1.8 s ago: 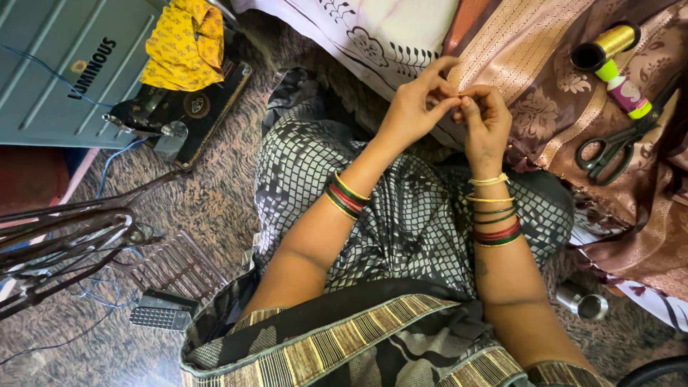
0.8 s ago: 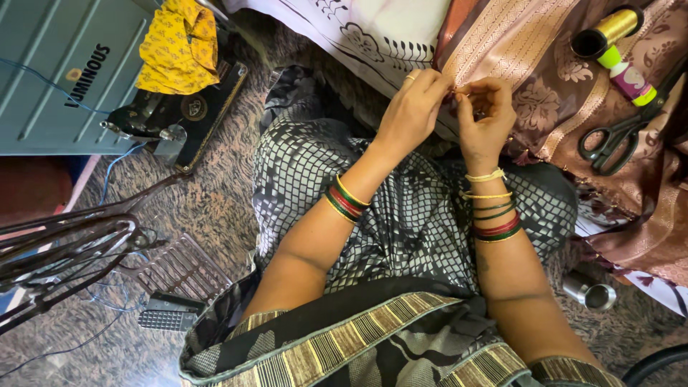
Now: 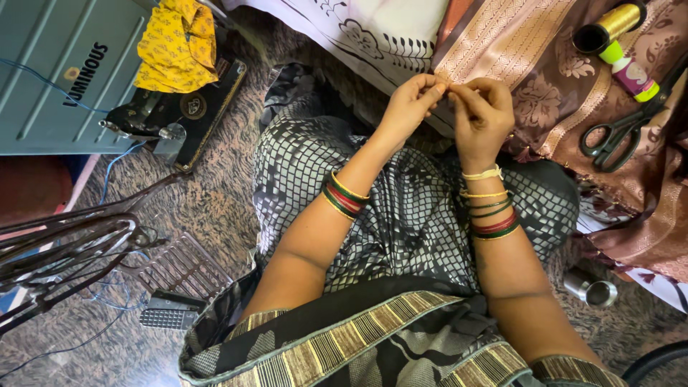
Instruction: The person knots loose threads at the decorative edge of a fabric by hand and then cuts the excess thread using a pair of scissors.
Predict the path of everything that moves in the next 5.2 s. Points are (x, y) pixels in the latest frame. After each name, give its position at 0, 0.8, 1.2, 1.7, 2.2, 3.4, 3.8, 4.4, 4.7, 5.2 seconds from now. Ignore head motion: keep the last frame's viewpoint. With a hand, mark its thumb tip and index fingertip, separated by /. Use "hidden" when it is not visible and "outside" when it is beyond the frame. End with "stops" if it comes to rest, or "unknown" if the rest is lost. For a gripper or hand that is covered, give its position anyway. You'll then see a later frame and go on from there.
right hand: (455, 93)/(457, 86) (451, 93)/(453, 89) (451, 95)/(457, 92) (450, 94)/(452, 89) (451, 94)/(453, 90) (460, 96)/(465, 97) (463, 103)/(470, 99) (466, 101)/(471, 105) (450, 99)/(455, 96) (449, 103)/(458, 99)

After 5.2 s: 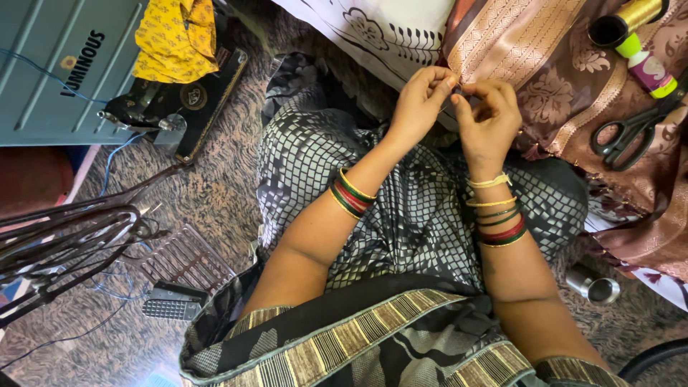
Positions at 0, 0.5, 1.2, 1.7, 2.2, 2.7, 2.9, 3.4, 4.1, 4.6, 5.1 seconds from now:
left hand: (451, 80)/(452, 79) (451, 79)/(452, 78) (442, 75)/(438, 70) (443, 76)/(442, 64) (443, 74)/(446, 63) (444, 85)/(446, 77) (444, 83)/(448, 77) (434, 79)/(433, 78) (448, 88)/(451, 83) (439, 78)/(438, 75) (451, 83)/(448, 81)
right hand: (457, 97)/(467, 92) (456, 98)/(467, 97) (460, 96)/(466, 98) (447, 107)/(454, 110) (491, 87)/(491, 87) (487, 89)/(487, 90) (477, 89)/(478, 91) (467, 94)/(468, 95) (445, 109)/(450, 107) (478, 81)/(473, 78) (465, 85)/(467, 83)

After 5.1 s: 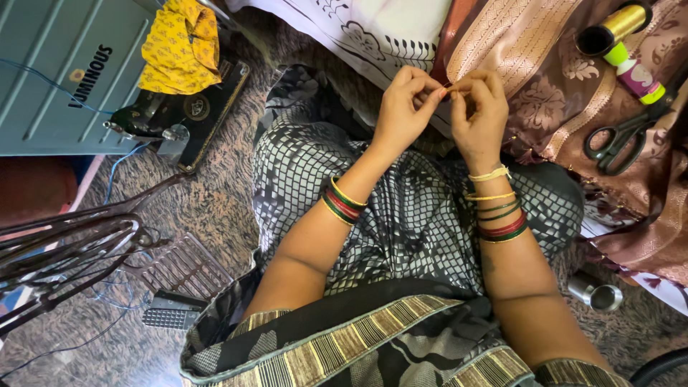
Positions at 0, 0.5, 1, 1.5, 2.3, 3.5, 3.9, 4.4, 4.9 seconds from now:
left hand: (442, 91)/(439, 90) (441, 90)/(427, 92) (443, 98)/(445, 90) (442, 94)/(444, 96) (425, 80)/(425, 70) (437, 88)/(436, 87) (441, 90)/(436, 91) (443, 90)/(433, 89) (442, 88)/(444, 88)
right hand: (456, 93)/(457, 91) (456, 95)/(457, 92) (460, 92)/(460, 91) (458, 97)/(459, 92) (452, 111)/(451, 114) (449, 91)/(451, 85) (454, 92)/(456, 91) (454, 92)/(457, 92) (463, 89)/(462, 83)

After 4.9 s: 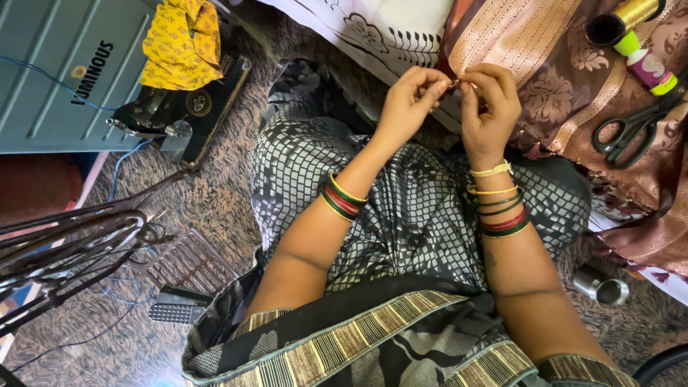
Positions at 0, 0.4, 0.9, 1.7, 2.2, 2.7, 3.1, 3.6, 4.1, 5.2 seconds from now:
left hand: (445, 83)/(447, 82) (443, 86)/(444, 85) (416, 78)/(417, 77) (447, 89)/(449, 85) (448, 86)/(446, 79) (449, 85)/(433, 90) (446, 86)/(448, 78) (443, 86)/(445, 88) stops
right hand: (466, 83)/(465, 77) (459, 90)/(461, 87) (469, 96)/(472, 97) (470, 84)/(467, 82) (455, 86)/(454, 81) (459, 87)/(461, 85) (460, 87)/(462, 85) (460, 90)/(462, 83) (466, 90)/(469, 86) (464, 91)/(468, 87)

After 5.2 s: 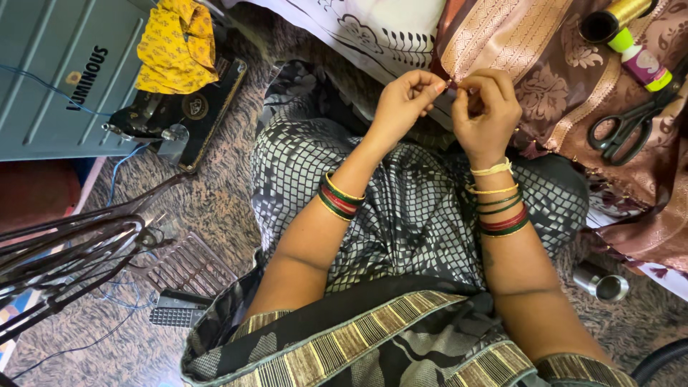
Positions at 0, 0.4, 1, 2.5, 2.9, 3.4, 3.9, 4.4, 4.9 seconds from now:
black scissors: (641, 113) (641, 113) (641, 113) (651, 113) (655, 103) outside (477, 186) (462, 179) (468, 174)
maroon and gold tassel threads: (451, 84) (451, 83) (449, 85) (461, 64) (453, 70) (449, 72) (456, 74) (448, 72) (447, 73)
left hand: (440, 85)/(441, 86) (444, 87)/(445, 87) (423, 69)/(419, 67) (438, 51)/(442, 56) (427, 58)/(431, 64) (423, 68)/(424, 75) (420, 70)/(427, 80) stops
right hand: (460, 90)/(464, 85) (454, 92)/(459, 89) (472, 95)/(475, 95) (623, 134)/(656, 118) (615, 122)/(670, 103) (684, 141)/(663, 157) (503, 225)/(478, 178) (480, 210)/(466, 171) (472, 209)/(472, 165)

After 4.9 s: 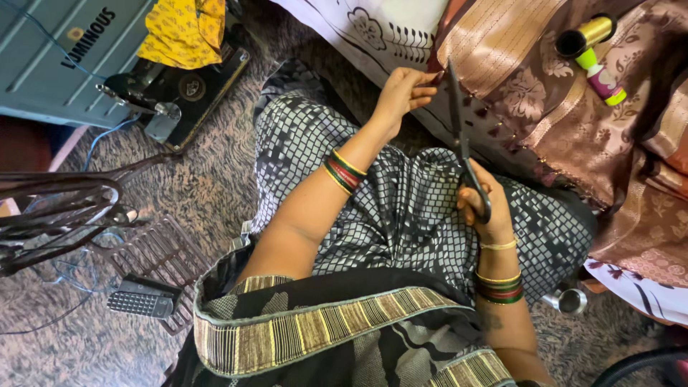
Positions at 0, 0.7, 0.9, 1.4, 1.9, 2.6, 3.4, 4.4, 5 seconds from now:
black scissors: (463, 149) (480, 144) (488, 149) (477, 156) (470, 161) (471, 160) (459, 147) (456, 144) (456, 143)
maroon and gold tassel threads: (441, 74) (431, 85) (433, 82) (432, 83) (429, 82) (424, 85) stops
left hand: (419, 73)/(421, 78) (421, 97)/(421, 89) (418, 98)/(416, 93) (419, 94)/(422, 87) (426, 90)/(424, 86) (417, 95)/(409, 97) (415, 95)/(406, 97) (415, 97)/(405, 100) (410, 91)/(410, 93)
right hand: (461, 191)/(461, 157) (491, 187)/(478, 154) (508, 194)/(488, 158) (491, 193)/(481, 166) (482, 196)/(474, 172) (479, 197)/(479, 168) (467, 181)/(469, 154) (459, 182)/(466, 149) (463, 173)/(465, 149)

